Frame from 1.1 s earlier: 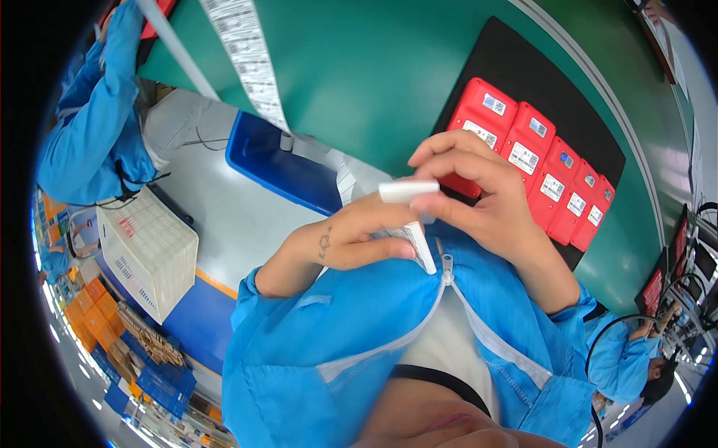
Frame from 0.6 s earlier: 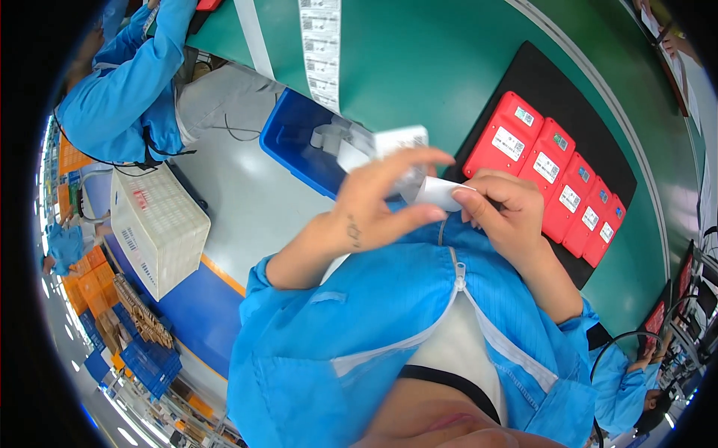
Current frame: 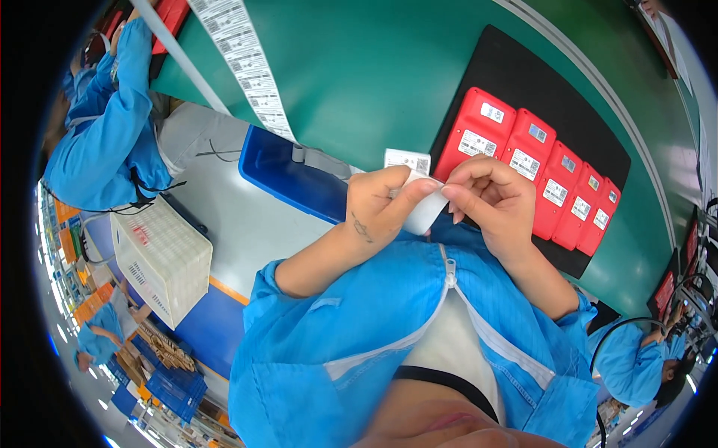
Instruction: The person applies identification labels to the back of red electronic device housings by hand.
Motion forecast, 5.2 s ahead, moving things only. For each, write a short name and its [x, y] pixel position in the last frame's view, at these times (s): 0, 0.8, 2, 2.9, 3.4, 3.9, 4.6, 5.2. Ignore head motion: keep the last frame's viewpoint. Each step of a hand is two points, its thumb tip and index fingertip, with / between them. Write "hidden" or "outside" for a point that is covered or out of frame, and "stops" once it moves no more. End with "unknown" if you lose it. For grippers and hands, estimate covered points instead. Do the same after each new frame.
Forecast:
white sticker backing sheet: [424, 208] [428, 210] [466, 228] [484, 233] [500, 246] [504, 243] [513, 260] [523, 255]
printed barcode label strip: [407, 162] [432, 175] [461, 189] [485, 200] [498, 206] [509, 209] [516, 226] [529, 222]
left hand: [434, 185]/[434, 186] [435, 210]/[443, 197] [480, 234]/[479, 219] [499, 229]/[496, 217] [512, 250]/[513, 235] [515, 236]/[512, 229] [521, 269]/[517, 254] [531, 250]/[531, 241]
right hand: [450, 196]/[451, 180] [487, 146]/[489, 148] [528, 164]/[531, 163] [513, 225]/[517, 216] [555, 189]/[553, 188] [548, 189]/[557, 189] [583, 203]/[582, 203] [576, 204]/[576, 206]

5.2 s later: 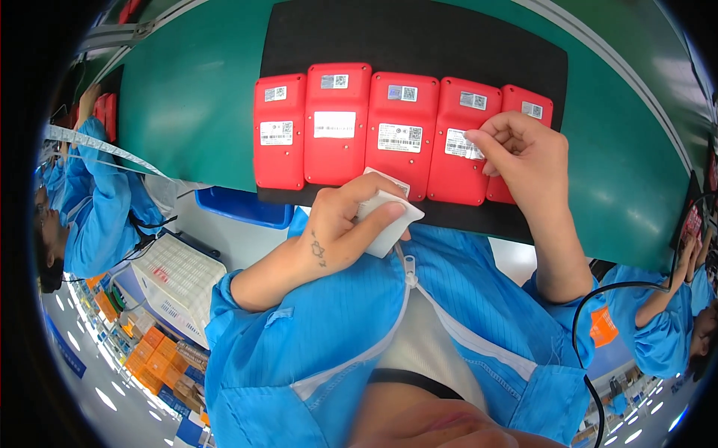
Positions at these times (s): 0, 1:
left hand: [397, 214]/[404, 201] [413, 224]/[409, 209]
right hand: [473, 135]/[481, 138] [526, 141]/[529, 140]

